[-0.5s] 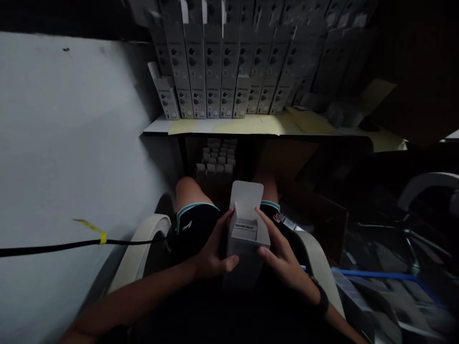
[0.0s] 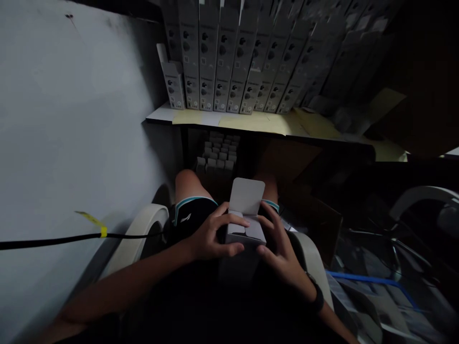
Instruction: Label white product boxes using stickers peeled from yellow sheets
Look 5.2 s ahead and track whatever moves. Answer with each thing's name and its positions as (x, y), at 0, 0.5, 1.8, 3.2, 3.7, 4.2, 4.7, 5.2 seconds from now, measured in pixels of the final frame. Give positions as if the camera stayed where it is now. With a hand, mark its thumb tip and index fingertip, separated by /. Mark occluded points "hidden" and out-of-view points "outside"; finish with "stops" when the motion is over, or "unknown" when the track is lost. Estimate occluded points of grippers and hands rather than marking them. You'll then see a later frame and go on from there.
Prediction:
white product box: (241, 245) (240, 246) (242, 254) (215, 97) (214, 98) stops
yellow sticker sheet: (258, 122) (258, 122) (258, 122) (258, 122) (260, 123) (279, 193) (250, 204) (241, 206)
left hand: (244, 251)/(249, 226) (237, 250)/(243, 222) (234, 234)/(249, 223) (222, 96)/(207, 85) (220, 102)/(212, 78) (262, 195)/(255, 179) (238, 218)/(236, 211) (231, 212)/(227, 204)
right hand: (258, 242)/(264, 200) (252, 235)/(239, 217) (254, 222)/(241, 216) (274, 143)/(270, 131) (276, 136)/(270, 136) (293, 190)/(296, 192) (267, 207)/(272, 188) (259, 209)/(254, 205)

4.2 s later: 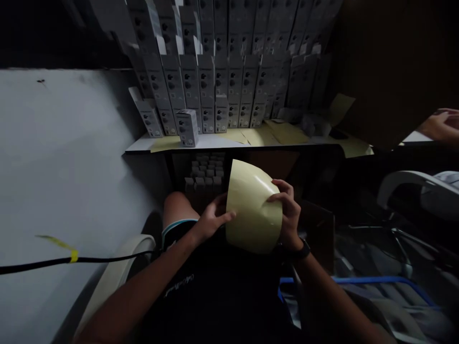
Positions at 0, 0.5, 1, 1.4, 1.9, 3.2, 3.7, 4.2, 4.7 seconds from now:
yellow sticker sheet: (253, 207) (229, 223) (221, 226) (213, 228) (211, 233) (236, 233) (231, 243) (231, 235) (229, 243)
left hand: (237, 213)/(233, 196) (217, 240)/(218, 231) (209, 235)/(208, 226) (203, 235)/(199, 220) (196, 240)/(199, 230) (209, 255)/(217, 234) (205, 264)/(216, 239) (203, 256)/(208, 230) (198, 245)/(196, 223)
right hand: (264, 203)/(268, 204) (243, 224)/(250, 202) (238, 227)/(235, 222) (224, 234)/(221, 232) (224, 230)/(218, 230) (237, 242)/(237, 235) (230, 253)/(229, 240) (230, 246)/(229, 235) (227, 235)/(223, 220)

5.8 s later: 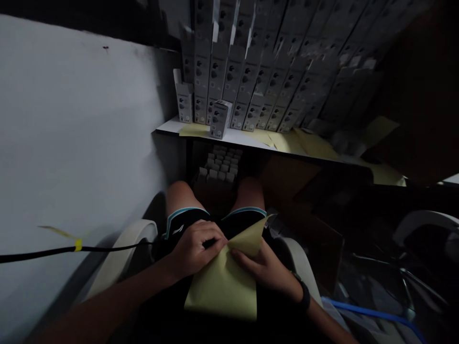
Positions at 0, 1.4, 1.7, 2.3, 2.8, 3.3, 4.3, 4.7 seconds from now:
white product box: (220, 119) (220, 119) (220, 119) (220, 119) (219, 116) (244, 127) (234, 226) (228, 226)
yellow sticker sheet: (228, 275) hidden (276, 142) stops
left hand: (225, 241)/(225, 246) (206, 209)/(207, 223) (217, 200)/(219, 214) (247, 183)/(239, 185) (222, 128)/(200, 112) (244, 137)/(229, 126) (228, 233)/(229, 216) (234, 250)/(229, 223)

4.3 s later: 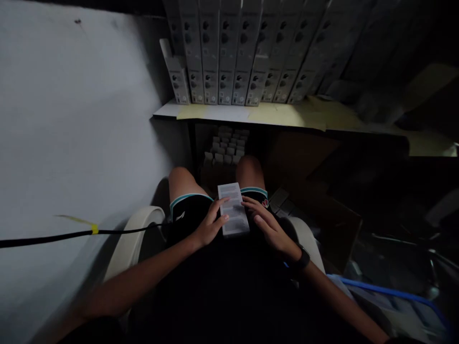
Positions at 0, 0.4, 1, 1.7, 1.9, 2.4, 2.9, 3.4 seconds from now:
left hand: (228, 216)/(230, 199) (234, 231)/(230, 206) stops
right hand: (255, 217)/(242, 205) (242, 215)/(237, 210) (239, 222)/(234, 222) (238, 222)/(237, 223) (239, 222)/(236, 223) (239, 217)/(236, 218) (242, 212)/(240, 213) (240, 221)/(235, 221)

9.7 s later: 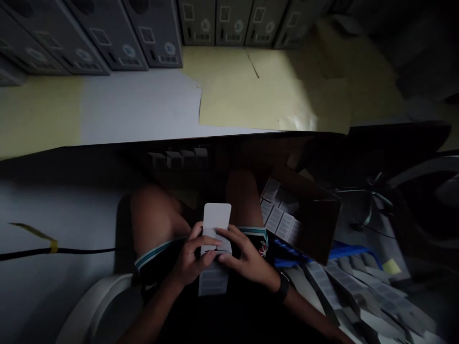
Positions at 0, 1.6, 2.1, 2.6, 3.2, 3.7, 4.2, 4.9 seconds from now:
white product box: (214, 260) (211, 269) (227, 201) (130, 100) (127, 85) stops
yellow sticker sheet: (269, 91) (269, 91) (269, 91) (269, 91) (257, 187) (254, 233) (257, 254) (250, 218)
left hand: (216, 251)/(222, 245) (213, 265)/(212, 238) (231, 242)/(209, 181) (154, 136)/(121, 103) (203, 209)/(206, 189) (209, 233)/(230, 201) (229, 272)/(239, 232) (227, 241)/(230, 203)
right hand: (221, 259)/(217, 229) (219, 262)/(210, 238) (237, 210)/(238, 163) (243, 146)/(233, 121) (293, 183)/(288, 184) (283, 219)/(280, 225) (311, 208)/(303, 187) (276, 222)/(289, 190)

